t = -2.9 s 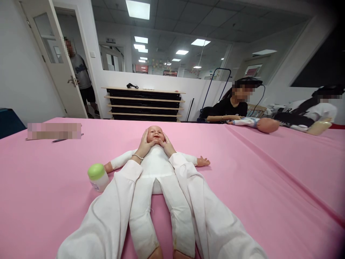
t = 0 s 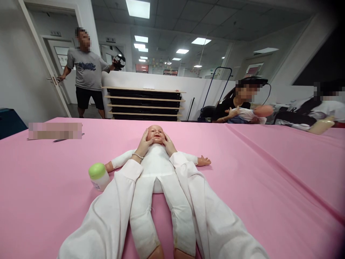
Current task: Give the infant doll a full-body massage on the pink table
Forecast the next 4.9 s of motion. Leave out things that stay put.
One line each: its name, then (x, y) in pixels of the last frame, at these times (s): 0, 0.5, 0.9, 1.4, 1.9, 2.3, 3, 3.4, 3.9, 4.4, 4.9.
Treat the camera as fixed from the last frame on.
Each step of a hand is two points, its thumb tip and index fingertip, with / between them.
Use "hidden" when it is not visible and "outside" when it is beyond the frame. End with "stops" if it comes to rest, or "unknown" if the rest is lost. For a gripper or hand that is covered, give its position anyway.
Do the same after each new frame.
left hand: (155, 137)/(149, 128) (149, 135)/(149, 128) (146, 140)/(147, 136) (136, 157)/(137, 149) (136, 157)/(137, 150) (136, 157)/(137, 150) (136, 157)/(137, 150) (136, 157)/(137, 150) (136, 157)/(136, 149) (137, 157)/(137, 150) (134, 159)/(135, 150)
right hand: (161, 135)/(162, 131) (161, 135)/(162, 131) (162, 142)/(162, 137) (173, 157)/(175, 152) (173, 158)/(174, 152) (162, 151)/(164, 147) (154, 147)/(156, 144) (173, 157)/(174, 152) stops

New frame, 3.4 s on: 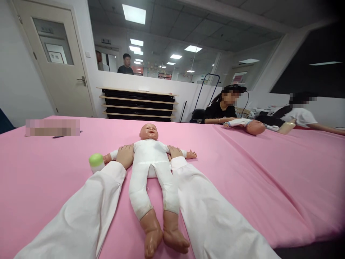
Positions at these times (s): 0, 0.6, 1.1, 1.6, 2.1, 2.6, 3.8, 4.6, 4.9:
small bottle with green cap: (97, 163) (97, 163) (97, 163) (97, 163) (98, 166) (105, 165) (100, 166) stops
left hand: (134, 151)/(134, 145) (134, 151)/(134, 145) (134, 151)/(134, 145) (132, 152)/(133, 145) (96, 162)/(92, 152) (110, 169)/(106, 155) (151, 168)/(153, 151) (149, 160)/(155, 148) (154, 166)/(160, 156)

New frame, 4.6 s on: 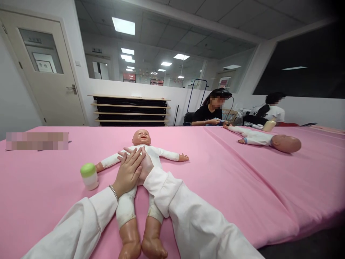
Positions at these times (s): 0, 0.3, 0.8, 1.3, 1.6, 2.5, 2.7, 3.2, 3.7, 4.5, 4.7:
left hand: (140, 166)/(145, 153) (145, 171)/(152, 160) (146, 172)/(152, 166) (143, 168)/(148, 162) (134, 163)/(136, 156) (137, 164)/(139, 156) (130, 160)/(132, 157) (139, 166)/(144, 162) (135, 163)/(137, 155) (142, 153)/(145, 147) (139, 151)/(139, 147)
right hand: (143, 143)/(123, 147) (148, 148)/(138, 146) (146, 161)/(142, 155) (147, 163)/(144, 155) (150, 161)/(149, 154) (147, 164)/(144, 157) (153, 159)/(148, 157) (146, 165)/(140, 164) (148, 163)/(145, 156) (144, 153)/(142, 147) (146, 152)/(148, 146)

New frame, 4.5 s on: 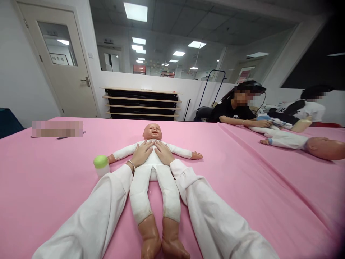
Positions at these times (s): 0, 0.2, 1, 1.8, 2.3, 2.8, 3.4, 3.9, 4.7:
left hand: (152, 148)/(155, 143) (149, 147)/(150, 142) (153, 150)/(155, 143) (151, 149)/(155, 145) (148, 146)/(148, 143) (153, 151)/(157, 146) (148, 147)/(149, 148) (151, 148)/(154, 143) (148, 148)/(153, 146)
right hand: (154, 149)/(152, 142) (157, 148)/(158, 142) (154, 150)/(150, 145) (156, 149)/(152, 144) (160, 146)/(162, 142) (154, 151)/(153, 143) (159, 147)/(158, 145) (157, 149)/(154, 142) (155, 149)/(150, 146)

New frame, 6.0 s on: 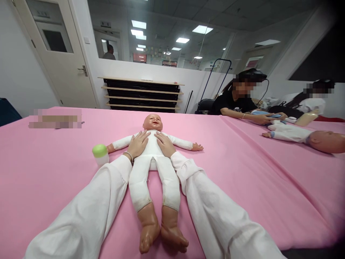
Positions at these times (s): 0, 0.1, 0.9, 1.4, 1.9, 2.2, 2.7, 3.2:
left hand: (147, 138)/(150, 133) (146, 138)/(147, 132) (140, 137)/(141, 128) (134, 139)/(135, 138) (139, 137)/(141, 130) (136, 139)/(136, 134) (136, 136)/(135, 127) (136, 139)/(137, 135)
right hand: (157, 140)/(154, 134) (159, 139)/(158, 133) (167, 140)/(164, 133) (171, 139)/(173, 140) (168, 140)/(167, 132) (169, 140)/(169, 136) (174, 137)/(175, 129) (171, 140)/(171, 137)

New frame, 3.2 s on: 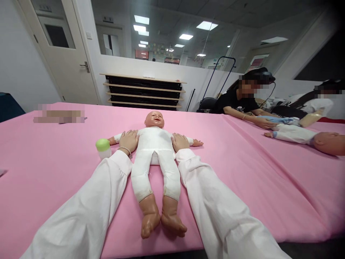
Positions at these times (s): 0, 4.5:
right hand: (172, 137)/(172, 134) (154, 181)/(154, 186)

